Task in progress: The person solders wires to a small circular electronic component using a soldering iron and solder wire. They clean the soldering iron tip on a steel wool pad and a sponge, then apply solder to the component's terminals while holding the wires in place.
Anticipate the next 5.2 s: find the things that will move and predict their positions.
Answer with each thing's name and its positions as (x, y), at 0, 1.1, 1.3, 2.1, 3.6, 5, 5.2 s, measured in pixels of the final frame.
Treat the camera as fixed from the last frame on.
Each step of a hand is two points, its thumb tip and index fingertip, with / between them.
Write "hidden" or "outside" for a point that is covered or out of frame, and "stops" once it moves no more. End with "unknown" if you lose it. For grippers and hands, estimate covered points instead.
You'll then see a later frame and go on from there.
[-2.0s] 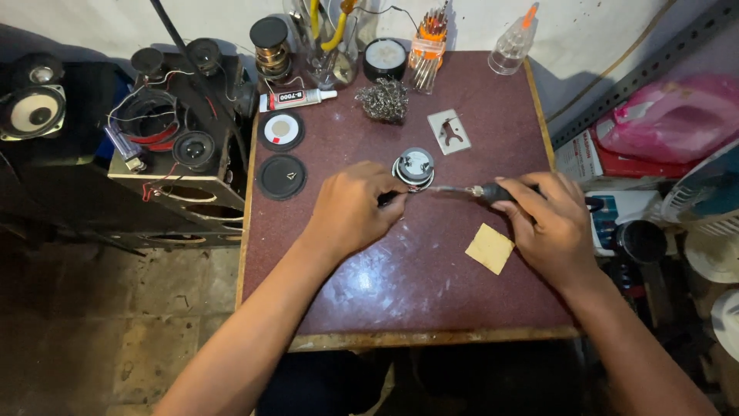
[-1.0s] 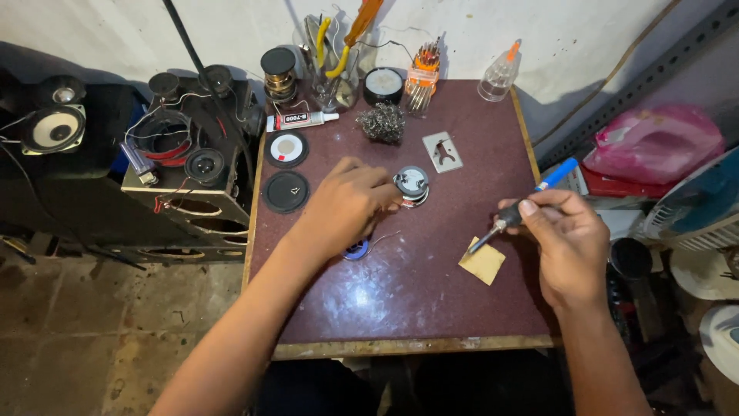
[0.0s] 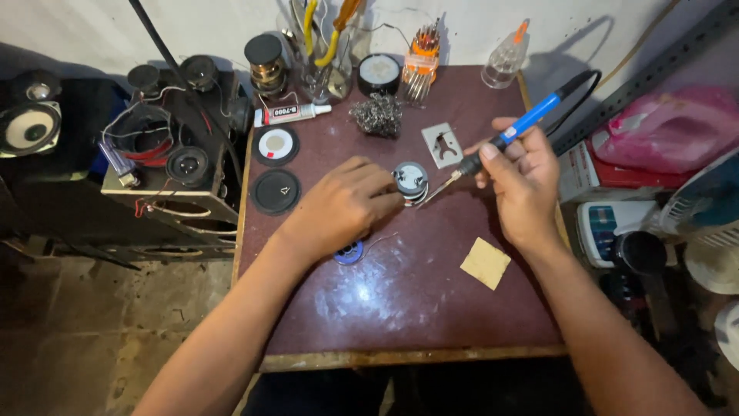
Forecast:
blue-handled soldering iron: (501, 141) (502, 151) (510, 162) stops
right hand: (486, 148)/(496, 125) (479, 159)/(495, 136) (492, 166)/(512, 147) stops

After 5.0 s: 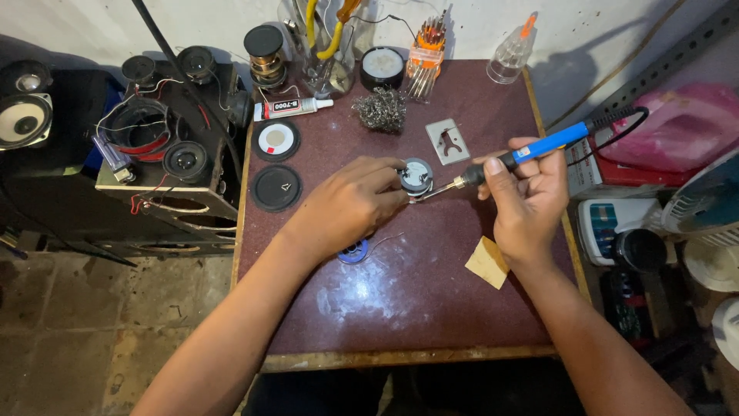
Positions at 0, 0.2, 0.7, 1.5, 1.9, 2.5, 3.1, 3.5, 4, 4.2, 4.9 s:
blue-handled soldering iron: (513, 158) (514, 158) (514, 159) (515, 161) (513, 159) (510, 160) (508, 158) (509, 158) (510, 158) (510, 157) (529, 156)
right hand: (491, 162)/(512, 145) (495, 161)/(516, 145) (497, 162)/(517, 147) (493, 164)/(516, 148) (491, 163)/(512, 146) (489, 162)/(510, 147) (489, 162)/(510, 145) (488, 162)/(510, 146) (488, 162)/(511, 145) (487, 162)/(510, 146) (512, 156)/(532, 143)

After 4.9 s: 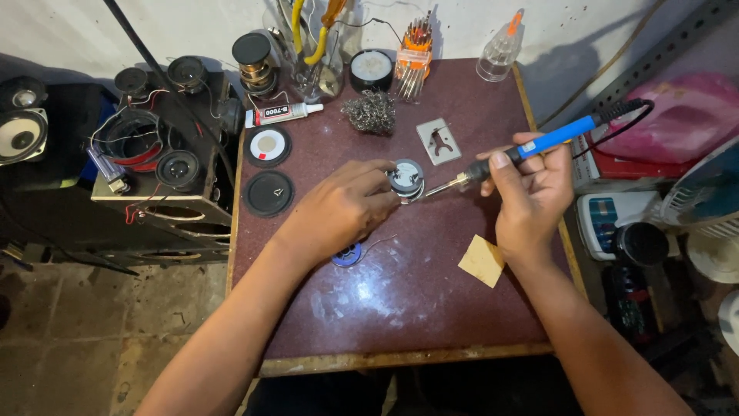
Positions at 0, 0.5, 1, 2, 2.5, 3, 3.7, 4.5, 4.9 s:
blue-handled soldering iron: (516, 154) (509, 156) (499, 156) (499, 156) (517, 153) (523, 151) (522, 152) (544, 148) (562, 146)
left hand: (399, 201)/(398, 201) (396, 202)/(399, 202) (395, 201)/(398, 202) (397, 200)/(398, 201) (396, 202)/(396, 201) (398, 205)/(397, 204) (396, 205)/(399, 202) (350, 173)/(370, 157) (352, 170)/(369, 156)
right hand: (499, 154)/(518, 140) (490, 158)/(510, 142) (480, 160)/(499, 144) (479, 159)/(499, 144) (499, 153)/(519, 139) (504, 149)/(525, 137) (502, 151)/(524, 138) (532, 145)/(551, 132) (560, 132)/(555, 138)

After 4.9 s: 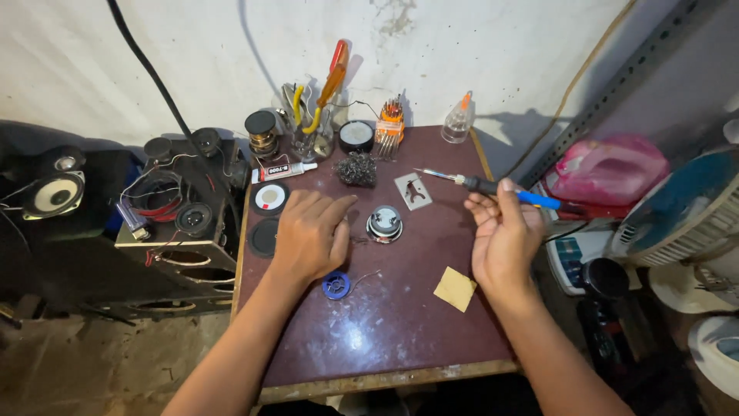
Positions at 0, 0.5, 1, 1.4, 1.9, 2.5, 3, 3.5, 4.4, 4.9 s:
blue-handled soldering iron: (506, 192) (516, 203) (524, 217) (529, 220) (522, 224) (521, 221) (514, 223) (513, 211) (463, 216) (466, 221)
steel wool ball: (356, 170) (356, 170) (359, 173) (378, 169) (389, 202) (392, 205) (394, 209) (333, 178) (323, 179) (323, 179)
left hand: (341, 214)/(355, 203) (338, 212)/(349, 202) (358, 197)/(357, 154) (374, 191)/(377, 161) (381, 221)/(377, 186) (386, 227)/(381, 195) (389, 229)/(386, 198) (334, 209)/(337, 183) (347, 213)/(354, 194) (364, 219)/(372, 202)
right hand: (503, 182)/(501, 187) (528, 193)/(516, 203) (530, 207)/(517, 205) (527, 212)/(520, 205) (517, 218)/(515, 210) (518, 214)/(514, 209) (510, 214)/(507, 210) (517, 208)/(507, 200) (461, 208)/(453, 206) (459, 210)/(454, 207)

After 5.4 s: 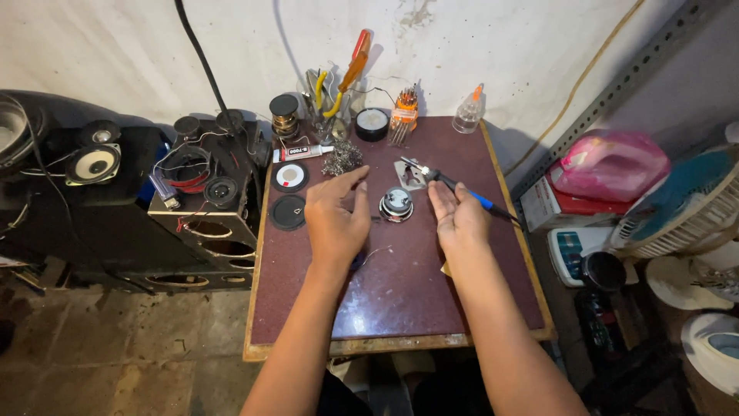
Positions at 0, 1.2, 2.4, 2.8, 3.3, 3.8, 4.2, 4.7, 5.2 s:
small round silver speaker driver: (396, 205) (396, 205) (394, 204) (416, 191) (434, 199) (424, 182) (432, 188) stops
left hand: (362, 188)/(368, 171) (355, 187)/(362, 168) (355, 187)/(360, 167) (369, 185)/(376, 165) (428, 218)/(429, 177) (421, 222)/(415, 173) (425, 228)/(422, 179) (421, 228)/(429, 183) (432, 239)/(414, 184)
right hand: (460, 190)/(457, 187) (459, 178)/(452, 182) (388, 211)/(396, 183) (410, 203)/(427, 171) (429, 215)/(456, 171) (448, 228)/(450, 220) (445, 231)/(445, 240) (432, 242)/(433, 238) (460, 224)/(457, 219)

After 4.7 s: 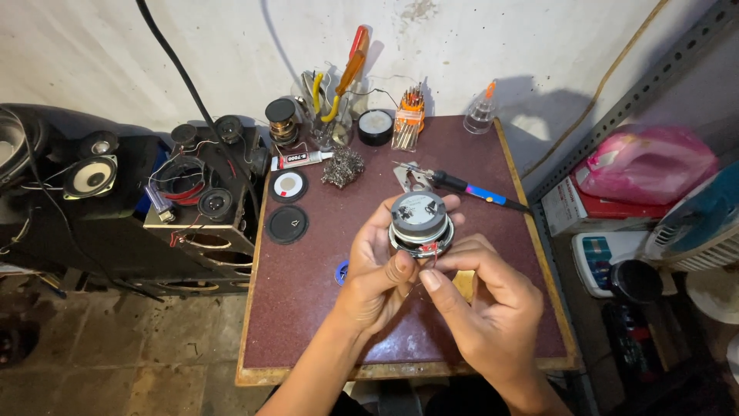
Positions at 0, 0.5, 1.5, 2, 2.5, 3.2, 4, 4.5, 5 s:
small round silver speaker driver: (420, 223) (418, 224) (428, 229) (427, 220) (431, 229) (435, 218) (435, 219) (438, 224) (447, 220)
left hand: (410, 261)/(426, 202) (423, 274)/(407, 204) (440, 275)/(415, 208) (409, 237)/(428, 190) (425, 219)/(440, 202) (422, 241)/(421, 233) (419, 237)/(422, 234) (422, 239)/(422, 231) (395, 234)/(403, 217)
right hand: (427, 273)/(429, 269) (462, 251)/(458, 244) (466, 244)/(465, 232) (473, 235)/(473, 202) (438, 239)/(443, 204) (438, 224)/(448, 201) (433, 223)/(453, 203) (431, 222)/(451, 202) (459, 212)/(470, 198)

